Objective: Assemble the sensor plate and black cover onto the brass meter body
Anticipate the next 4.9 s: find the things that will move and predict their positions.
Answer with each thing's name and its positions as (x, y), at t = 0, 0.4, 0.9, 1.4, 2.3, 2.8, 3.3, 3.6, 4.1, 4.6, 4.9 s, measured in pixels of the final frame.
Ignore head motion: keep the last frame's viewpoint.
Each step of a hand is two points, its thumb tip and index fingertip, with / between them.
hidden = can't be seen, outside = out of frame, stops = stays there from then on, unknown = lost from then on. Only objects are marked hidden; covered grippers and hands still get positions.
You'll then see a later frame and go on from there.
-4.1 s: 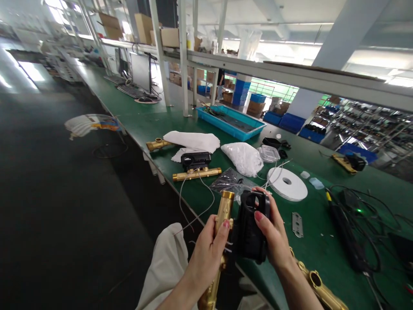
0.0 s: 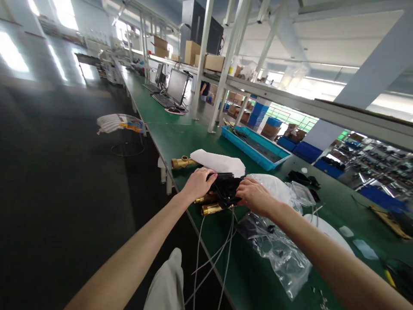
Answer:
brass meter body with grey cables: (218, 207) (222, 198) stops
pair of grey sensor cables: (297, 238) (297, 238) (297, 238) (297, 238) (297, 238) (297, 238) (297, 238) (297, 238) (303, 238) (316, 234) (374, 250)
left hand: (216, 174)/(216, 174) (220, 182)/(216, 170) (303, 267)/(302, 245) outside outside outside (350, 307)/(352, 290) (336, 296)/(338, 281) (314, 277)/(322, 268) (323, 269)/(328, 261) (376, 269)/(371, 259)
right hand: (236, 202)/(238, 201) (263, 212)/(257, 198) outside outside outside outside outside outside (305, 232)/(308, 245) (324, 223)/(320, 229) (406, 243)/(393, 243)

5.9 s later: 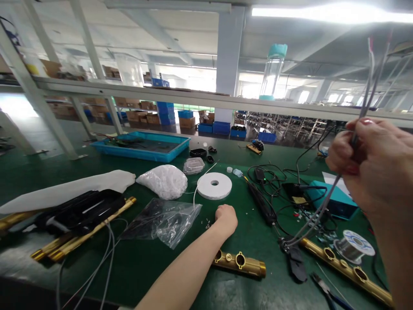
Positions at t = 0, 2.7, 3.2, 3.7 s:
metal sensor plate: hidden (240, 216) (208, 209) (201, 207)
pair of grey sensor cables: (340, 172) hidden (251, 198) (244, 200)
left hand: (233, 218)/(229, 215) (241, 218)/(238, 212) (209, 202)/(219, 198) (203, 202)/(212, 203)

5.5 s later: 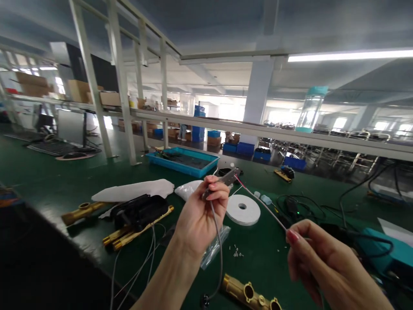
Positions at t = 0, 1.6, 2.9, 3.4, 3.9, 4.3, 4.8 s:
brass meter body: (259, 301) (259, 301) (259, 301) (259, 301) (259, 301) (259, 301) outside
metal sensor plate: (223, 183) outside (264, 293) (265, 290) (261, 288) (260, 286) (260, 293)
pair of grey sensor cables: (284, 228) (333, 207) (305, 219) (254, 251) (209, 280) stops
left hand: (210, 181)/(204, 181) (351, 205)/(352, 223) (320, 208)/(330, 225) unknown
right hand: (284, 232)/(286, 250) outside/(378, 185) (273, 307)/(267, 287) (272, 309)/(266, 289) outside/(266, 290) outside/(269, 291) (283, 303)/(269, 274)

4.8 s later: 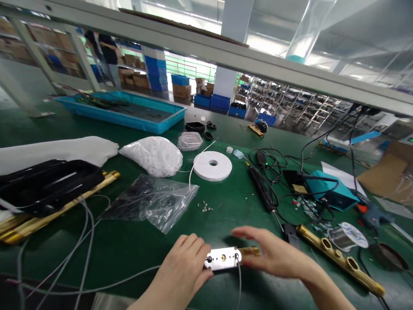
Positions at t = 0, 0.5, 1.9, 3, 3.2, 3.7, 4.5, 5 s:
black electric screwdriver: (262, 188) (260, 181) (332, 204) (321, 214) (307, 205) (286, 197) (316, 196) (313, 195)
left hand: (207, 277)/(211, 257) (196, 206)/(199, 209) (229, 241)/(237, 228) (234, 270)/(234, 254) (231, 269)/(232, 258) (230, 268)/(232, 263) (211, 275)/(211, 260) (203, 211)/(204, 211)
right hand: (245, 249)/(234, 227) (260, 187)/(264, 181) (318, 197)/(321, 186) (290, 213)/(296, 198) (269, 213)/(275, 197) (248, 212)/(251, 199) (278, 206)/(280, 187) (286, 198)/(290, 182)

